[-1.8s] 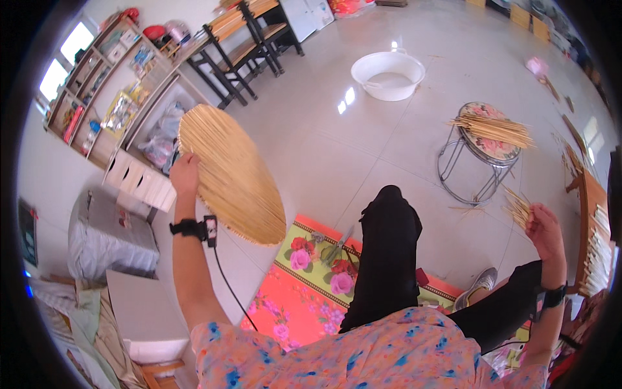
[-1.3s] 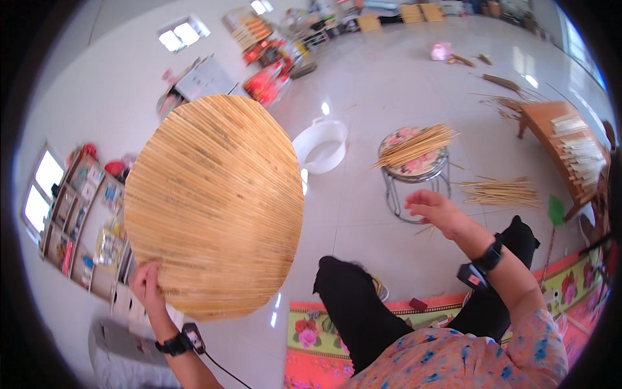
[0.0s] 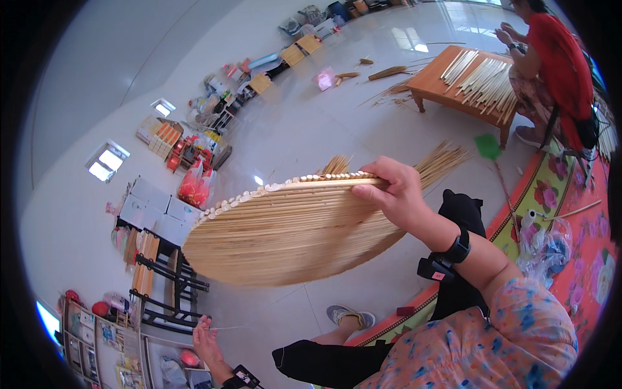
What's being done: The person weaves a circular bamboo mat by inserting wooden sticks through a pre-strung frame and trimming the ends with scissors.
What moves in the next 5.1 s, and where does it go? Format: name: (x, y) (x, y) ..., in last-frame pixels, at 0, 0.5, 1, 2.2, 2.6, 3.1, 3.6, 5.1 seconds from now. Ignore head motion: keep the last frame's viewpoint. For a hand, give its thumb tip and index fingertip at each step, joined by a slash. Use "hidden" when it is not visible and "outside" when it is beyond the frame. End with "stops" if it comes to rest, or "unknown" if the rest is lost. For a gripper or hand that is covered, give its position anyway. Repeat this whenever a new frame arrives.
round woven stick mat: (292, 233) (283, 225) (262, 208) (352, 274) (355, 275) (352, 254) stops
left hand: (198, 327)/(202, 323) (211, 335)/(214, 330) (220, 329)/(225, 329) (322, 297)/(320, 295) (337, 287)/(336, 286) (309, 259)/(309, 255) (328, 236)/(324, 229) (326, 217)/(323, 217)
right hand: (354, 188)/(363, 175) (380, 158)/(378, 157) (417, 118)/(406, 119) (360, 230)/(355, 204) (362, 256)/(364, 249) (353, 223)/(360, 217) (352, 216)/(362, 212) (343, 206)/(357, 207)

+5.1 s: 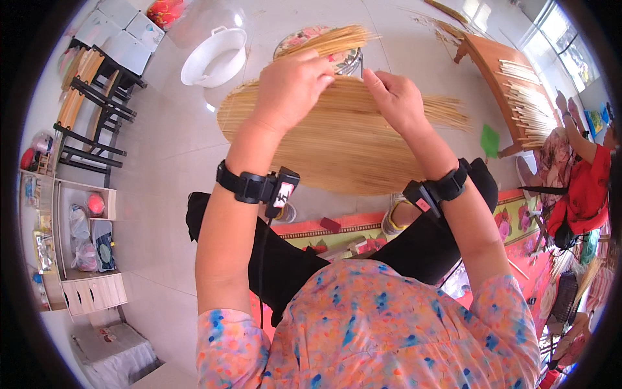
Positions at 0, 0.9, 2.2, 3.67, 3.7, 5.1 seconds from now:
round woven stick mat: (335, 138) (319, 140) (317, 137) (307, 142) (308, 143) (321, 146)
needle with white thread: hidden (236, 127) (142, 174) (302, 128) (306, 127) (297, 118)
left hand: (329, 76)/(326, 74) (226, 128)/(233, 129) (150, 183)/(172, 185) (294, 153)/(299, 137) (297, 152)/(302, 136) (294, 129)/(296, 119)
right hand: (360, 77)/(368, 90) (355, 89)/(359, 90) (362, 83)/(346, 64) (341, 100)/(338, 91) (342, 101)/(336, 91) (342, 135)/(350, 131)

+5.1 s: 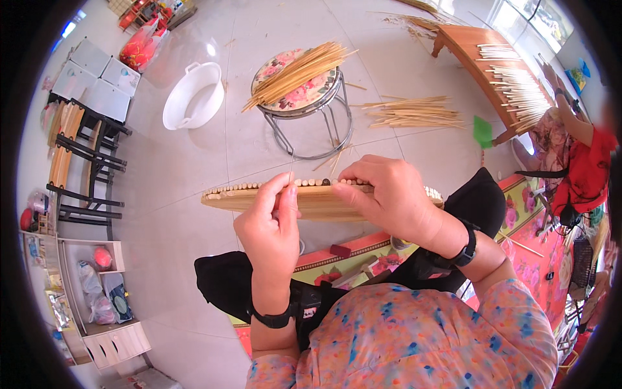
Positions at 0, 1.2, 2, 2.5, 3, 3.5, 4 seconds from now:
round woven stick mat: (321, 200) (314, 206) (298, 190) (298, 187) (300, 186) (298, 187) (297, 192)
needle with white thread: (291, 175) (306, 171) (306, 180) (308, 173) (306, 169) (303, 169) (302, 173)
left hand: (290, 188)/(290, 176) (301, 185)/(299, 175) (305, 205)/(304, 186) (305, 197)/(304, 179) (307, 195)/(305, 184) (304, 193)/(302, 181) (300, 197)/(299, 185)
right hand: (342, 186)/(348, 177) (324, 186)/(331, 175) (331, 150)/(334, 144) (333, 144)/(328, 135) (331, 144)/(326, 132) (328, 146)/(323, 134) (325, 155)/(319, 142)

